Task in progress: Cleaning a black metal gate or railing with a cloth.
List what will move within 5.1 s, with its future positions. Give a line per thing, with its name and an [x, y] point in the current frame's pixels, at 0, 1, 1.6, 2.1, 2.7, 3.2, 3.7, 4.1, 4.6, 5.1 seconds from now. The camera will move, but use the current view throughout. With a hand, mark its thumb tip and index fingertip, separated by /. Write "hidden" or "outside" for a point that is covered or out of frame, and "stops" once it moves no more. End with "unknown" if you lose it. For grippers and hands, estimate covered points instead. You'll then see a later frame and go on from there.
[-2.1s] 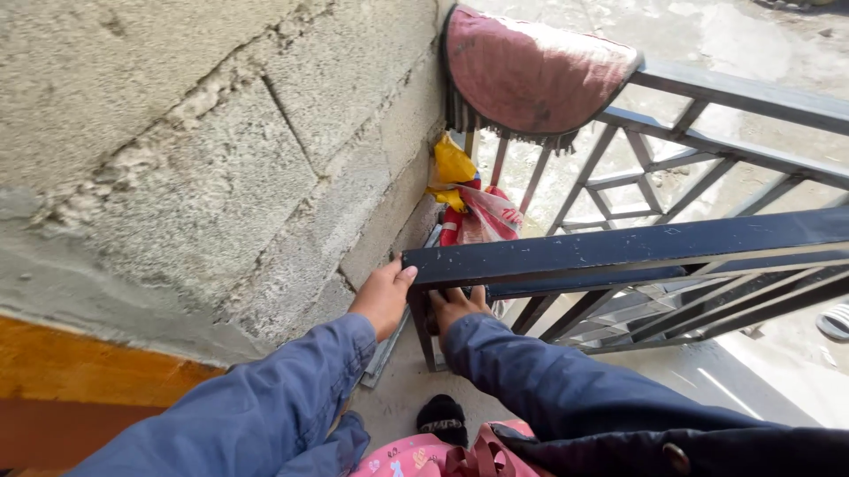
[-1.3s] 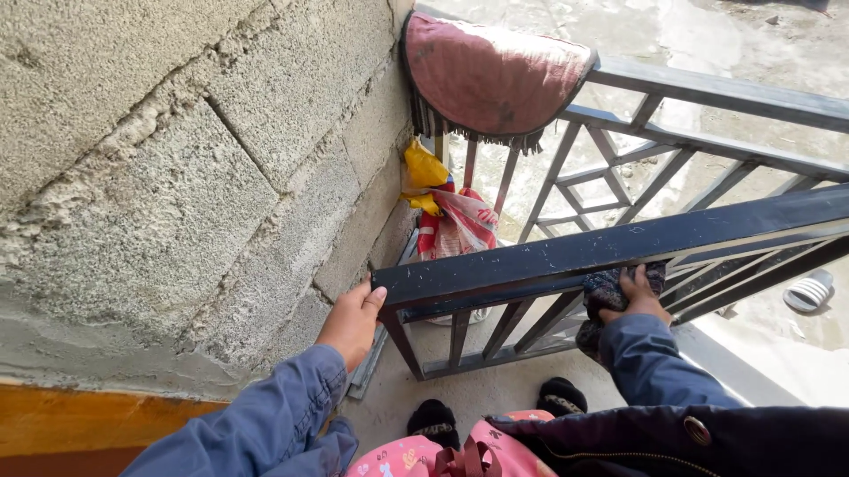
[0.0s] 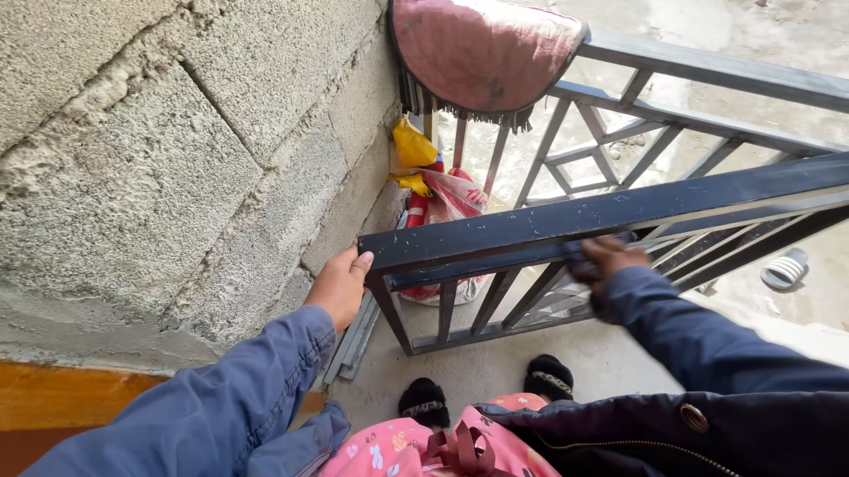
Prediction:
dark patterned cloth: [584, 265] [407, 295] [603, 258] [423, 290] [601, 256] [416, 282] [402, 295] [452, 283] [376, 330] [386, 323]
right hand: [594, 285]/[583, 241] [418, 318]/[401, 280] [607, 286]/[606, 238] [432, 329]/[413, 278] [607, 281]/[603, 236] [405, 304]/[400, 265] [414, 317]/[392, 276] [461, 300]/[437, 265] [390, 298]/[391, 265] [397, 297]/[407, 270]

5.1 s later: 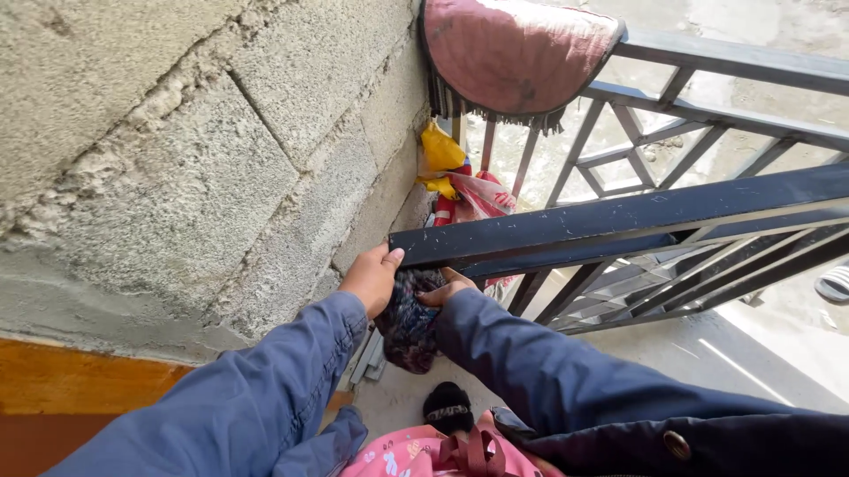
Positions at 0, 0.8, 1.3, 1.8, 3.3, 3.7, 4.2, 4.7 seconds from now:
dark patterned cloth: [410, 322] [591, 276] [530, 312] [758, 270] [681, 250] [678, 278] [621, 257] [614, 283]
black metal gate: [637, 258] [653, 253] [663, 261] [700, 243] [665, 251] [661, 252] [669, 248] [668, 249]
left hand: [400, 251]/[400, 250] [401, 253]/[405, 254] [390, 254]/[372, 231] [601, 214]/[567, 192] [567, 214]/[539, 197] stops
right hand: [421, 297]/[431, 270] [595, 284]/[589, 250] [532, 292]/[518, 259] [774, 264]/[775, 232] [693, 275]/[664, 250] [681, 287]/[659, 256] [657, 298]/[619, 267] [616, 318]/[605, 246]

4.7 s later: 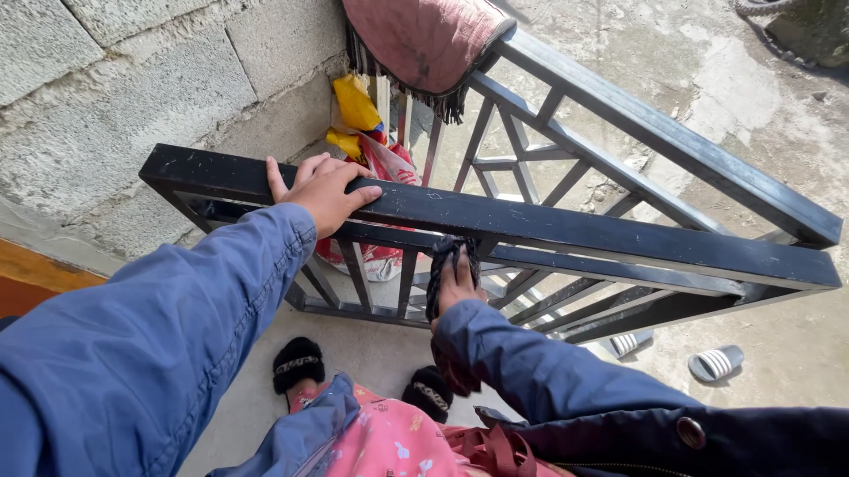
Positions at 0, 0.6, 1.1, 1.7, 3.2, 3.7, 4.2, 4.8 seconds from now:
dark patterned cloth: [444, 285] [468, 330] [551, 276] [657, 287] [557, 292] [541, 275] [638, 299] [484, 297]
right hand: [432, 318]/[451, 249] [479, 333]/[487, 285] [566, 267]/[575, 240] [607, 287]/[624, 254] [553, 285]/[570, 269] [566, 305]/[556, 256] [586, 291]/[587, 253] [513, 280]/[510, 256]

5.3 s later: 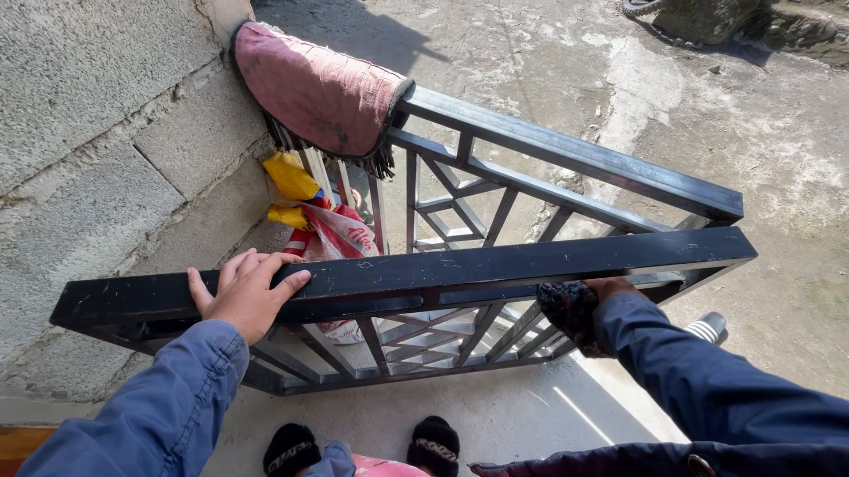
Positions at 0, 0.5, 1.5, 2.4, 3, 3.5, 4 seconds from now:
dark patterned cloth: [570, 313] [514, 316] [581, 328] [582, 325] [628, 339] [649, 334] [426, 374]
right hand: [556, 328]/[540, 286] [515, 327]/[509, 285] [571, 303]/[565, 275] [596, 329]/[577, 286] [670, 276]/[698, 275] [668, 273]/[689, 261] [451, 324]/[452, 296]

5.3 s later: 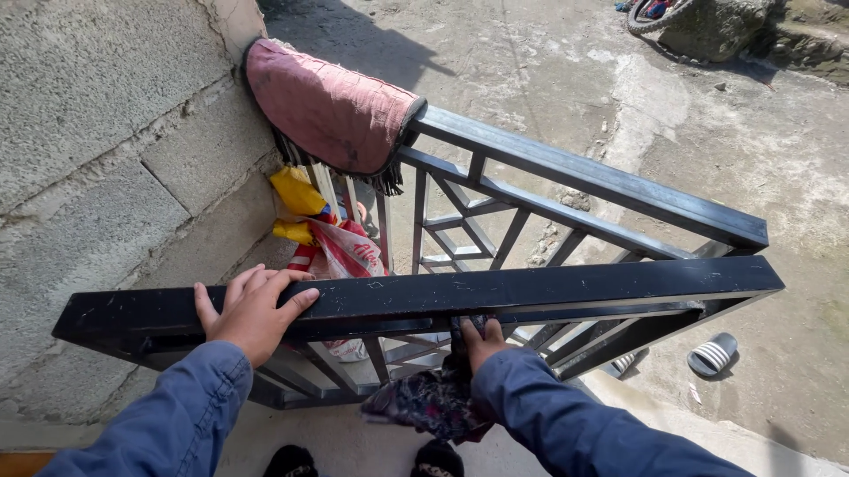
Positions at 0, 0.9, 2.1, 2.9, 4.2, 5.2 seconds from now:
dark patterned cloth: [435, 395] [512, 358] [653, 341] [534, 339] [385, 370] [515, 345]
right hand: [472, 361]/[466, 315] [539, 347]/[543, 293] [678, 324]/[690, 289] [519, 318]/[512, 279] [412, 336]/[404, 306] [535, 318]/[537, 297]

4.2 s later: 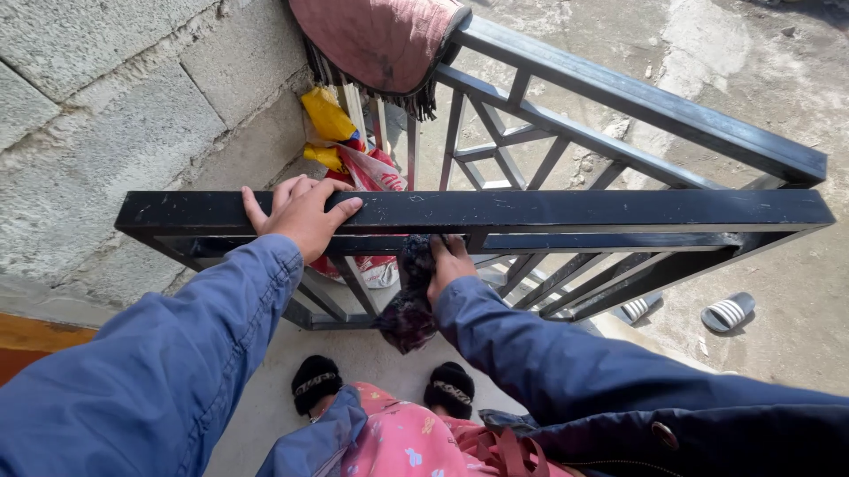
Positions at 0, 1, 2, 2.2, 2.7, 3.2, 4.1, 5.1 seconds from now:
dark patterned cloth: [411, 299] [540, 289] [552, 295] [651, 285] [643, 290] [677, 287] [645, 283] [547, 291]
right hand: [440, 269]/[434, 240] [565, 265]/[569, 244] [590, 280]/[574, 235] [668, 279]/[668, 237] [673, 276]/[691, 236] [634, 264]/[648, 229] [654, 288]/[660, 232] [598, 291]/[573, 239]

